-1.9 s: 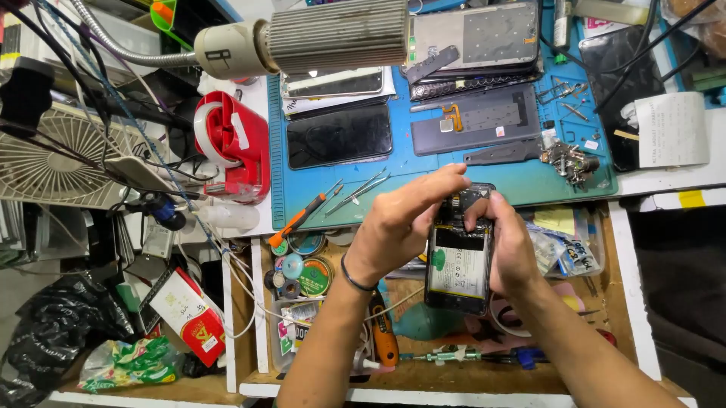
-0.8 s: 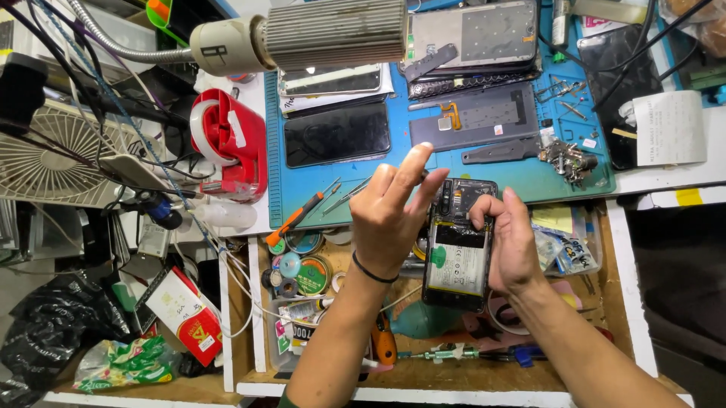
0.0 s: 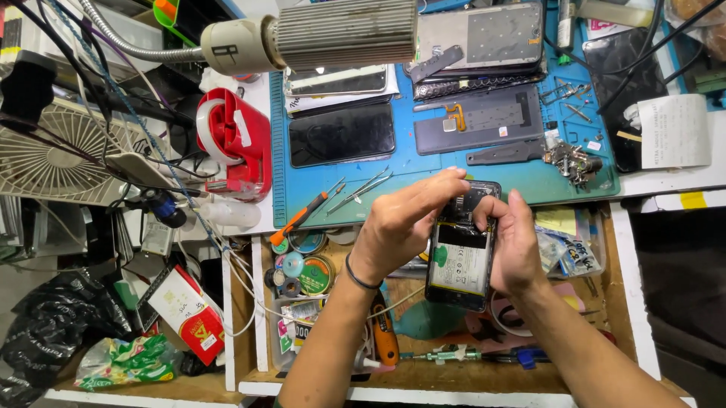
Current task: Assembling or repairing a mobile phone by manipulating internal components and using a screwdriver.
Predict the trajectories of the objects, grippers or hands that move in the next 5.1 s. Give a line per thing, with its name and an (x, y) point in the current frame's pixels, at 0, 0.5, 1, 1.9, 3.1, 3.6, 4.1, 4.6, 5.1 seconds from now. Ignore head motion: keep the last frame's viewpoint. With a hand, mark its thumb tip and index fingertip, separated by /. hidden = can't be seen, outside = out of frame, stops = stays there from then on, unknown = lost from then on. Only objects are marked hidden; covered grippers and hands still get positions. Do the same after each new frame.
opened smartphone with exposed battery: (463, 246) (463, 244) (464, 245) (465, 247) (466, 248) (469, 247) (467, 247) (546, 207) (550, 217)
grey metal precision screwdriver: hidden hidden hidden hidden hidden hidden (440, 182) (406, 181) (397, 173)
left hand: (448, 196)/(470, 185) (441, 192)/(457, 166) (450, 182)/(445, 158) (451, 178)/(448, 154) (455, 193)/(481, 179) (447, 181)/(454, 162) (444, 192)/(451, 165) (415, 187)/(395, 163) (401, 178)/(383, 158)
right hand: (515, 189)/(482, 229) (515, 184)/(484, 222) (511, 193)/(484, 233) (513, 190)/(489, 229) (520, 188)/(491, 228) (515, 192)/(490, 229) (523, 187)/(494, 224) (641, 168)/(591, 206) (632, 169)/(595, 209)

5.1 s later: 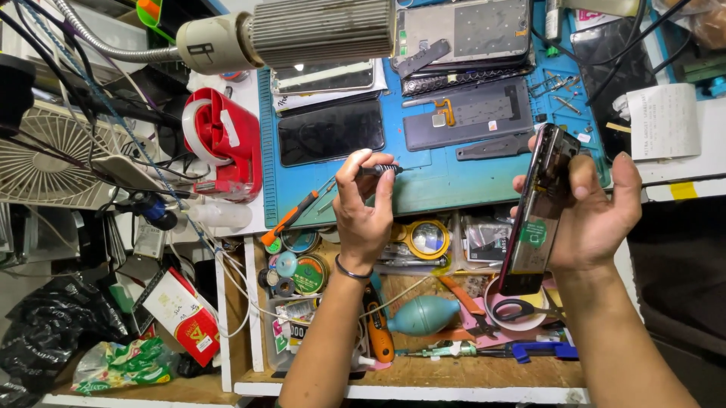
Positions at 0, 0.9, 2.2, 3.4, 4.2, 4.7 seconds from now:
opened smartphone with exposed battery: (539, 210) (545, 201) (449, 252) stops
grey metal precision screwdriver: (383, 169) (454, 171) (382, 233) (389, 225) (379, 234) (401, 238)
left hand: (388, 174)/(369, 154) (462, 176)/(448, 150) (374, 236)/(350, 218) (389, 228)/(356, 210) (385, 240)/(348, 224) (408, 248)/(370, 231)
right hand: (619, 160)/(583, 201) (627, 156)/(588, 191) (462, 229)/(480, 161) (446, 218)/(443, 228) (463, 220)/(464, 236) (466, 214)/(464, 241)

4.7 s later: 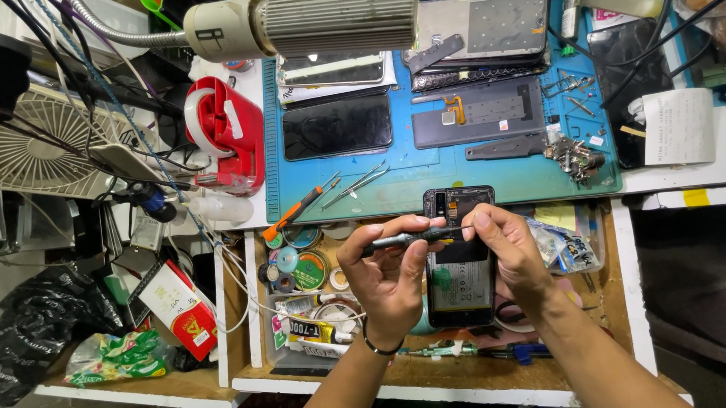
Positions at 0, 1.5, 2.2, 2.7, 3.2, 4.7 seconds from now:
grey metal precision screwdriver: (413, 237) (381, 264) (417, 251) (400, 233) (406, 235) hidden
left hand: (420, 248)/(381, 229) (386, 275)/(339, 270) (420, 264)/(384, 249) (408, 239)/(374, 220) (413, 241)/(375, 223) (436, 246)/(426, 251)
right hand: (476, 214)/(473, 241) (481, 216)/(483, 243) (473, 222)/(475, 248) (461, 224)/(461, 249) (463, 218)/(457, 247) (492, 228)/(483, 243)

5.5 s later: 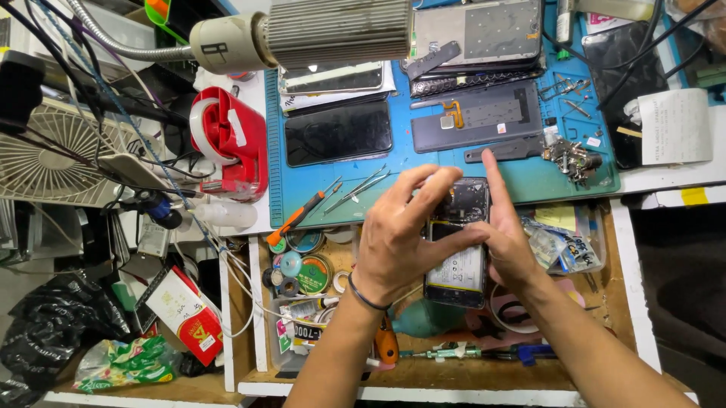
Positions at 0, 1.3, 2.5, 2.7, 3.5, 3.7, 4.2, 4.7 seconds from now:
opened smartphone with exposed battery: (457, 244) (463, 239) (464, 238) (466, 239) (471, 243) (472, 244) (470, 244) (461, 249)
grey metal precision screwdriver: hidden hidden (443, 192) (444, 191) (423, 96) (433, 84) (427, 89) (396, 227)
left hand: (484, 234)/(459, 166) (460, 216)/(480, 196) (466, 197)/(440, 165) (458, 191)/(443, 165) (435, 95)/(430, 79) (444, 84)/(442, 68) (437, 89)/(426, 72) (393, 233)/(363, 223)
right hand: (470, 222)/(493, 149) (504, 218)/(498, 152) (499, 216)/(488, 147) (503, 211)/(491, 150) (493, 215)/(489, 151) (498, 215)/(497, 149) (490, 221)/(494, 150) (480, 208)/(452, 205)

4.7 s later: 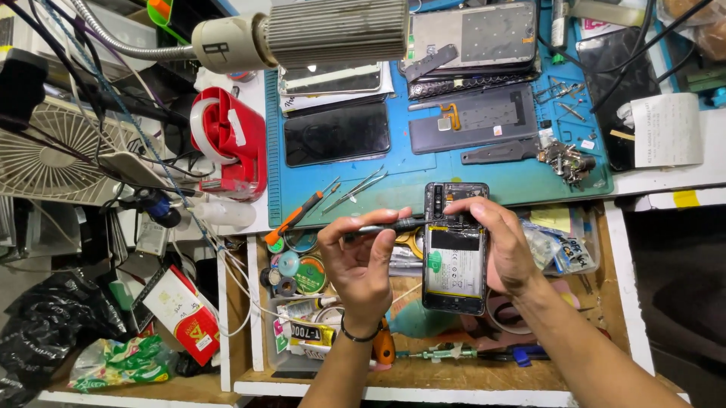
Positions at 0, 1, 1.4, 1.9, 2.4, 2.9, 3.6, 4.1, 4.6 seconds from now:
grey metal precision screwdriver: (391, 226) (377, 226) (420, 232) (420, 231) (416, 231) (394, 228) hidden hidden hidden
left hand: (389, 231)/(359, 222) (377, 231)/(345, 223) (421, 242)/(395, 236) (420, 242)/(396, 235) (424, 236)/(404, 228) (393, 237)/(363, 231) (450, 243)/(442, 235) (474, 206)/(461, 185) (483, 219)/(528, 208)
right hand: (474, 208)/(447, 205) (467, 203)/(459, 216) (467, 204)/(457, 224) (461, 206)/(452, 224) (456, 208)/(449, 224) (462, 232)/(462, 161) (453, 231)/(483, 158) (451, 222)/(476, 156) (453, 224)/(479, 161)

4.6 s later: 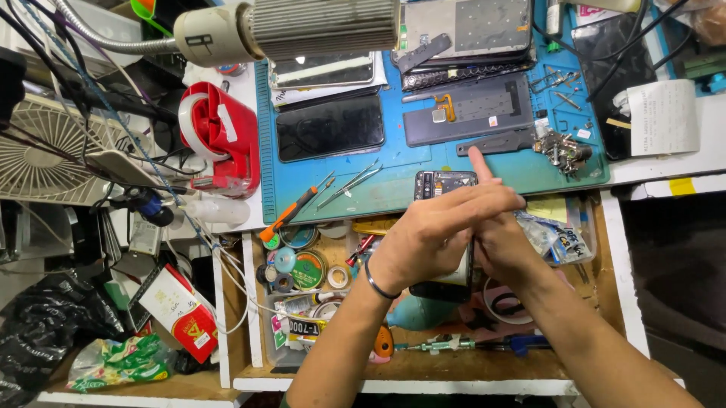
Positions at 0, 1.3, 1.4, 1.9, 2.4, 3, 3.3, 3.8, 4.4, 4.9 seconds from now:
opened smartphone with exposed battery: (454, 255) (450, 247) (455, 253) (450, 247) (456, 221) (390, 271) (429, 270) (433, 254) (432, 252) (450, 237)
grey metal precision screwdriver: hidden hidden hidden hidden (375, 240) (314, 205) (395, 175) (412, 86) (415, 90) (393, 103)
left hand: (481, 211)/(526, 200) (505, 226)/(513, 195) (502, 202)/(486, 161) (480, 197)/(504, 181) (419, 244)/(386, 248) (380, 223)/(334, 214) (431, 183)/(403, 188) (432, 81)/(439, 80) (439, 81)/(443, 83) (392, 91)/(401, 89)
right hand: (450, 216)/(475, 152) (451, 200)/(476, 150) (454, 193)/(478, 154) (456, 211)/(483, 146) (470, 214)/(500, 146) (517, 199)/(408, 223) (423, 249)/(413, 252) (431, 237)/(416, 227) (431, 236)/(415, 224) (445, 222)/(445, 177)

